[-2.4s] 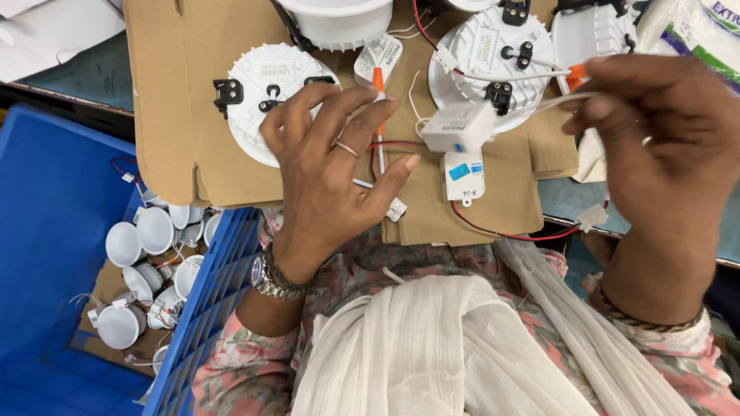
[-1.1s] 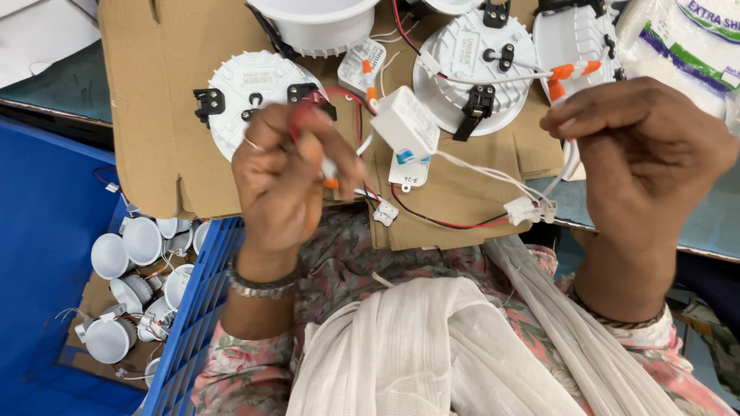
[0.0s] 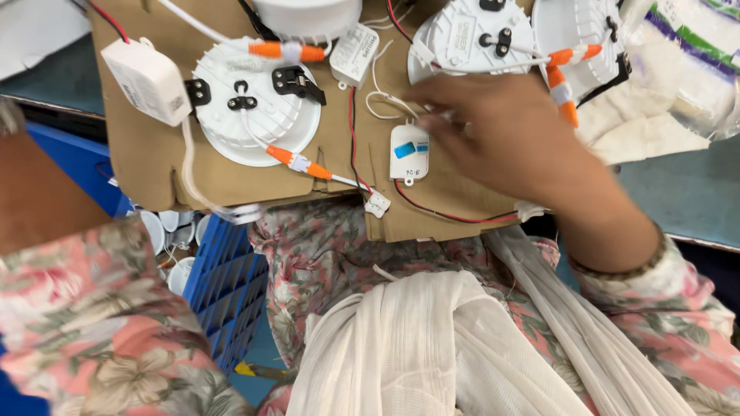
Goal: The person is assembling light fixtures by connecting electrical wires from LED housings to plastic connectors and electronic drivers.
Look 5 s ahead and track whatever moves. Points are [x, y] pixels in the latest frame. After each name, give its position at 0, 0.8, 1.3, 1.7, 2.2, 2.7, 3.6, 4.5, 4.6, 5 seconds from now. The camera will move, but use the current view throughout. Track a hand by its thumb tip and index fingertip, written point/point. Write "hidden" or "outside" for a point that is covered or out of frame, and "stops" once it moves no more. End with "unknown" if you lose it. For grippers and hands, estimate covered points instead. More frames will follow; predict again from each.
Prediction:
white LED driver with connector on its leads: [147, 81] [150, 113] [152, 135] stops
white LED driver with blue sticker: [408, 153] [428, 158] [434, 189] [450, 179] [460, 189] [443, 206] [475, 182] [464, 199] [444, 188] [407, 167]
left hand: [129, 3]/outside [199, 43]/outside [460, 227]/[442, 105] [451, 190]/[460, 142] [463, 207]/[468, 170] [459, 220]/[449, 183] [498, 201]/[509, 130] [467, 217]/[478, 174] [450, 207]/[459, 164] [413, 191]/[425, 150]
right hand: [430, 123]/[418, 95] [460, 120]/[454, 83] [478, 154]/[482, 140] [552, 128]/[554, 115] [547, 101]/[521, 62] outside [497, 145]/[477, 149] [601, 95]/[573, 102] [591, 98]/[564, 104] [588, 106]/[566, 115]

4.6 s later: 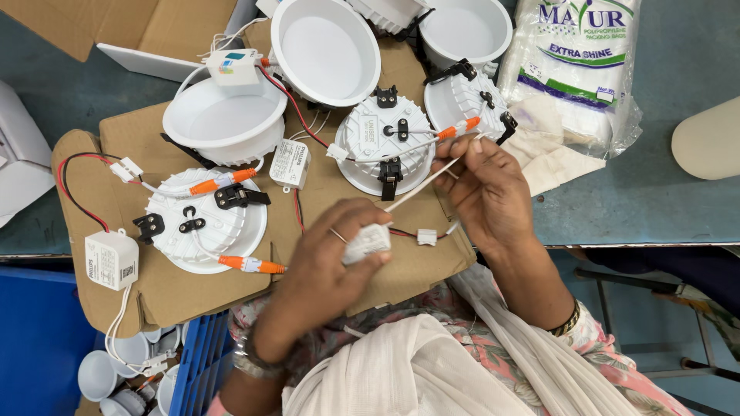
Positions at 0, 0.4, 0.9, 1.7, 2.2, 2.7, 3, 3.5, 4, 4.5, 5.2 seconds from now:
white LED driver with blue sticker: [367, 244] [334, 232] [319, 230] stops
left hand: [385, 256]/[382, 219] [355, 248]/[358, 212] [456, 197]/[446, 156] [430, 193]/[429, 187] [440, 196]/[438, 188] [439, 198]/[433, 194] [435, 199]/[434, 195] [428, 198]/[425, 196] [432, 197]/[427, 192] [428, 193]/[427, 181] [441, 208]/[437, 198]
right hand: [476, 145]/[458, 153] [474, 152]/[461, 161] [481, 162]/[459, 172] [488, 172]/[471, 150] [473, 183]/[469, 175] [481, 181]/[472, 184] [495, 171]/[490, 177] [463, 187]/[458, 171] [456, 190]/[455, 186] [457, 186]/[453, 180] [457, 182]/[462, 180]

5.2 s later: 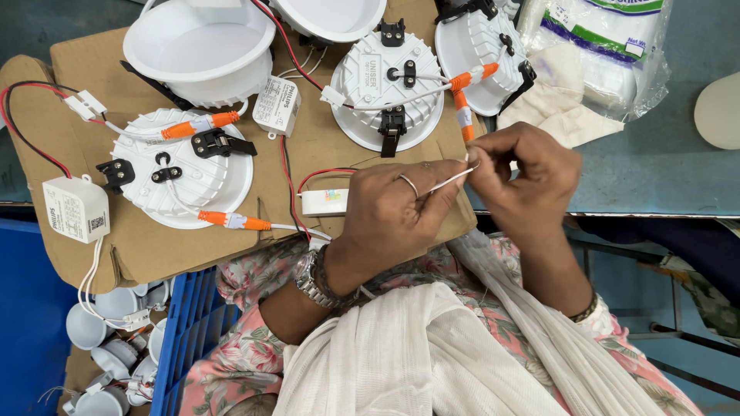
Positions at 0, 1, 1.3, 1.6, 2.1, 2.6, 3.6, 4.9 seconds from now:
left hand: [462, 180]/[458, 168] [448, 178]/[455, 169] [451, 176]/[456, 167] [449, 179]/[450, 172] [448, 172]/[448, 160] [445, 170]/[444, 158] [448, 171]/[447, 162] [452, 180]/[450, 170]
right hand: [476, 148]/[482, 146] [482, 147]/[467, 157] [478, 147]/[465, 157] [481, 146]/[466, 149] [473, 162]/[473, 153] [467, 151]/[471, 143] [481, 158]/[476, 153] [489, 159]/[471, 160]

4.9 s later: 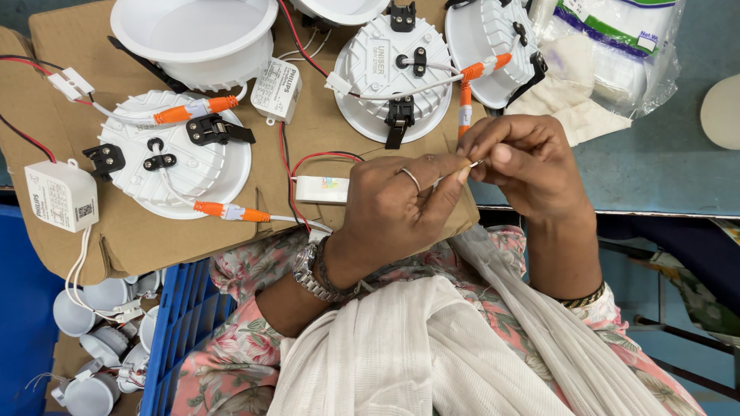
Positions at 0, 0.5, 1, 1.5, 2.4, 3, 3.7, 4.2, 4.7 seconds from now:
white Philips LED driver: [276, 89] [276, 89] [276, 89] [276, 89] [276, 89] [276, 89] [216, 116] [392, 176] [404, 167]
round white LED downlight housing: [194, 34] [194, 34] [194, 34] [194, 34] [194, 34] outside outside stops
left hand: [460, 172]/[458, 162] [457, 178]/[459, 163] [461, 176]/[456, 170] [466, 184]/[462, 171] outside outside [262, 145]/[251, 53] [423, 199]/[426, 147] [417, 194]/[423, 125]
right hand: [499, 151]/[479, 151] [484, 153]/[475, 151] [481, 149]/[470, 152] [482, 148]/[476, 162] [553, 109]/[548, 108] [512, 118]/[508, 118] [466, 131]/[460, 124] [439, 168]/[433, 119] [467, 134]/[462, 121]

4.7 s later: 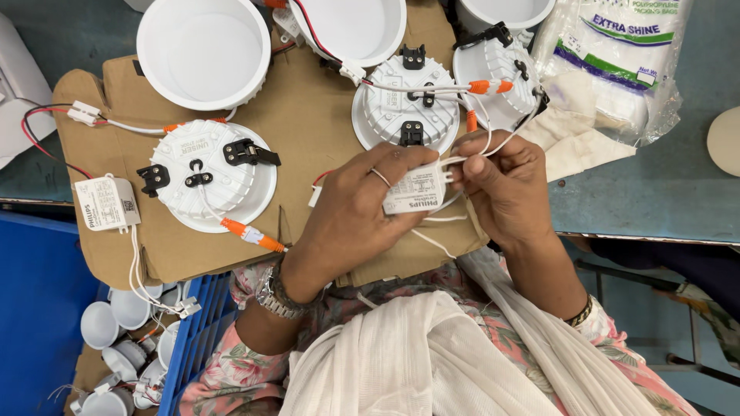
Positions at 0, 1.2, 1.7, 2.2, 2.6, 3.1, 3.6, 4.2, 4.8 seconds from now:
white Philips LED driver: [414, 188] [422, 207] [425, 201] [426, 211] [423, 210] [428, 217] [379, 188] [363, 166] [363, 166]
left hand: [425, 213]/[430, 151] [439, 209]/[448, 192] [435, 203]/[437, 174] [446, 220]/[426, 177] [449, 218]/[425, 176] [442, 231]/[431, 183] [387, 207]/[395, 159] [491, 181]/[506, 135] [484, 192]/[482, 179]
right hand: [471, 161]/[466, 150] [474, 165]/[479, 137] [504, 158]/[543, 137] [585, 106]/[606, 62] [488, 172]/[467, 142] [475, 177]/[459, 165] [507, 160]/[494, 161] [509, 155]/[499, 154] [506, 178]/[498, 173]

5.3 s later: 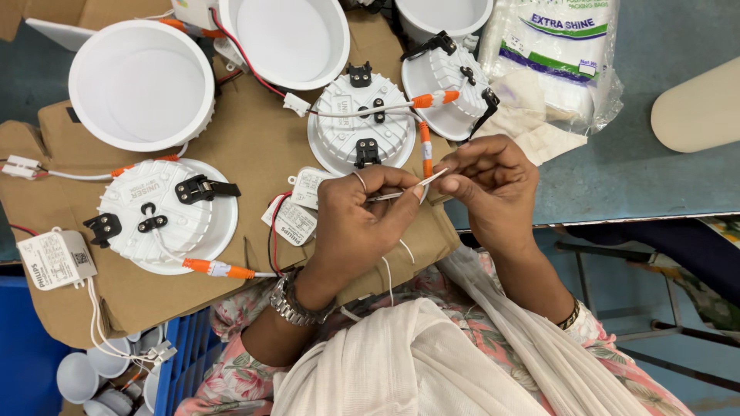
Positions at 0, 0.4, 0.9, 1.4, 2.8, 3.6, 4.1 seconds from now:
small white plastic wire connector: hidden hidden hidden hidden [550, 12] [443, 183] [439, 184]
left hand: [417, 191]/[414, 185] [408, 192]/[399, 192] [411, 193]/[410, 188] [410, 188]/[407, 188] [406, 195]/[405, 194] [402, 199]/[399, 200] [402, 198]/[398, 201]
right hand: [446, 178]/[460, 153] [441, 180]/[449, 154] [441, 172]/[448, 158] [436, 177]/[444, 172] [551, 22]/[556, 8] [441, 196]/[439, 166] [433, 198]/[437, 167]

